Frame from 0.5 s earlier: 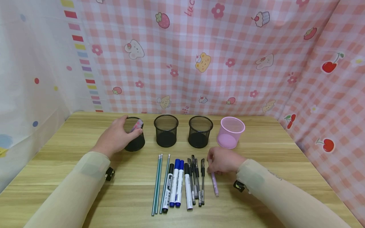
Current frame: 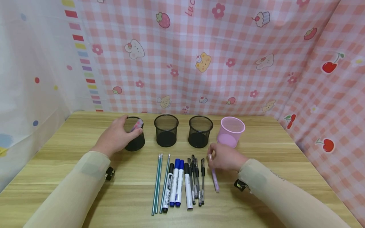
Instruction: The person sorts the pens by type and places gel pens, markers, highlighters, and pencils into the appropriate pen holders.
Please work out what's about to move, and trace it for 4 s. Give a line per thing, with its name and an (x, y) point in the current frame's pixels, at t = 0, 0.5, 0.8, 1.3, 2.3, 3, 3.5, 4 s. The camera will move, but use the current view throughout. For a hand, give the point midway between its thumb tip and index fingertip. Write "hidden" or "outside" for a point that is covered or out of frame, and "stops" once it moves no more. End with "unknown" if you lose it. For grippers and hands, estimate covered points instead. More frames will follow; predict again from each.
pink highlighter: (213, 173) (209, 165) (206, 160) (199, 155) (186, 140) (171, 123) (162, 119) (155, 121)
right hand: (207, 161) (205, 151) (203, 146) (199, 142) (188, 126) (180, 116) (173, 114) (167, 116)

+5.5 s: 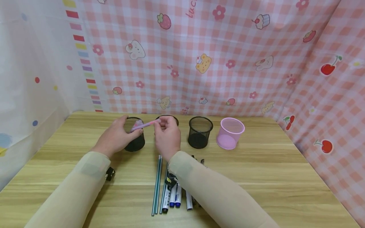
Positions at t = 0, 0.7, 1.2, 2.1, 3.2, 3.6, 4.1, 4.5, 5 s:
pink highlighter: (147, 125) (142, 126) (138, 128) (133, 130) stops
black gel pen: (202, 162) (202, 162) (202, 162) (202, 162) (202, 162) (202, 162) (202, 162) (203, 181) (204, 181)
right hand: (156, 120) (154, 122) (151, 123) (152, 126) (194, 143) (197, 149) (200, 157) (201, 163) (200, 163)

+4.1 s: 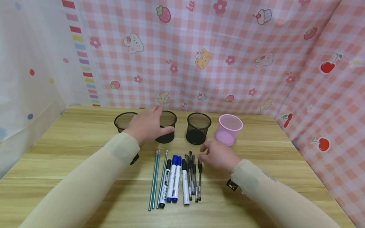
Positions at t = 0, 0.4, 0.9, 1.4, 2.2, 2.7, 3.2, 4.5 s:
black gel pen: (200, 177) (201, 177) (201, 178) (203, 177) (206, 177) (201, 154) (201, 137) (192, 115)
right hand: (198, 154) (198, 160) (198, 159) (196, 159) (197, 158) (199, 136) (206, 123) (202, 108)

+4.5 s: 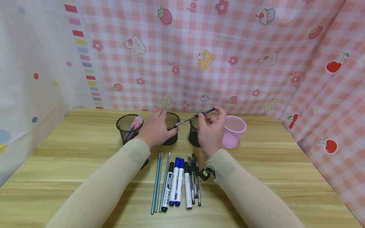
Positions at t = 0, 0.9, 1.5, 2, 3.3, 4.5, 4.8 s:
black gel pen: (194, 117) (187, 120) (183, 121) (172, 127) stops
black gel pen: (198, 182) (198, 182) (198, 182) (198, 182) (208, 184) (211, 184) (211, 183)
right hand: (205, 110) (196, 114) (191, 115) (188, 118) (201, 158) (204, 165) (204, 165)

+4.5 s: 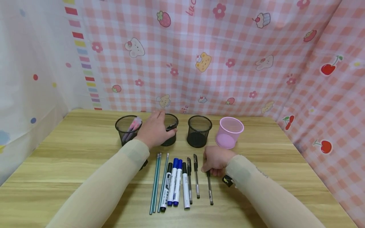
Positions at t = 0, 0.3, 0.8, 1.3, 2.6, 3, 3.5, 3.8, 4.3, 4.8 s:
black gel pen: (209, 182) (209, 182) (208, 176) (205, 164) (194, 138) (194, 132) (195, 127) (194, 126) (196, 118) (190, 117)
right hand: (202, 165) (202, 166) (201, 159) (199, 146) (200, 122) (202, 118) (203, 115) (203, 114) (206, 111) (200, 111)

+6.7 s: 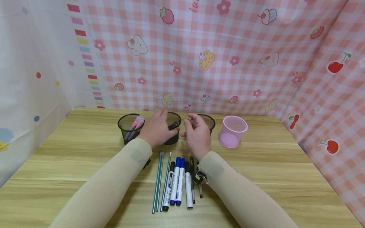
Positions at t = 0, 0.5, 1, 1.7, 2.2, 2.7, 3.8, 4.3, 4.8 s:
black gel pen: (200, 187) (200, 187) (200, 187) (199, 175) (201, 176) (206, 176) (207, 170) (198, 159) (197, 135)
right hand: (185, 117) (188, 120) (191, 135) (195, 154) (197, 158) (197, 158) (195, 152) (196, 139) (205, 121)

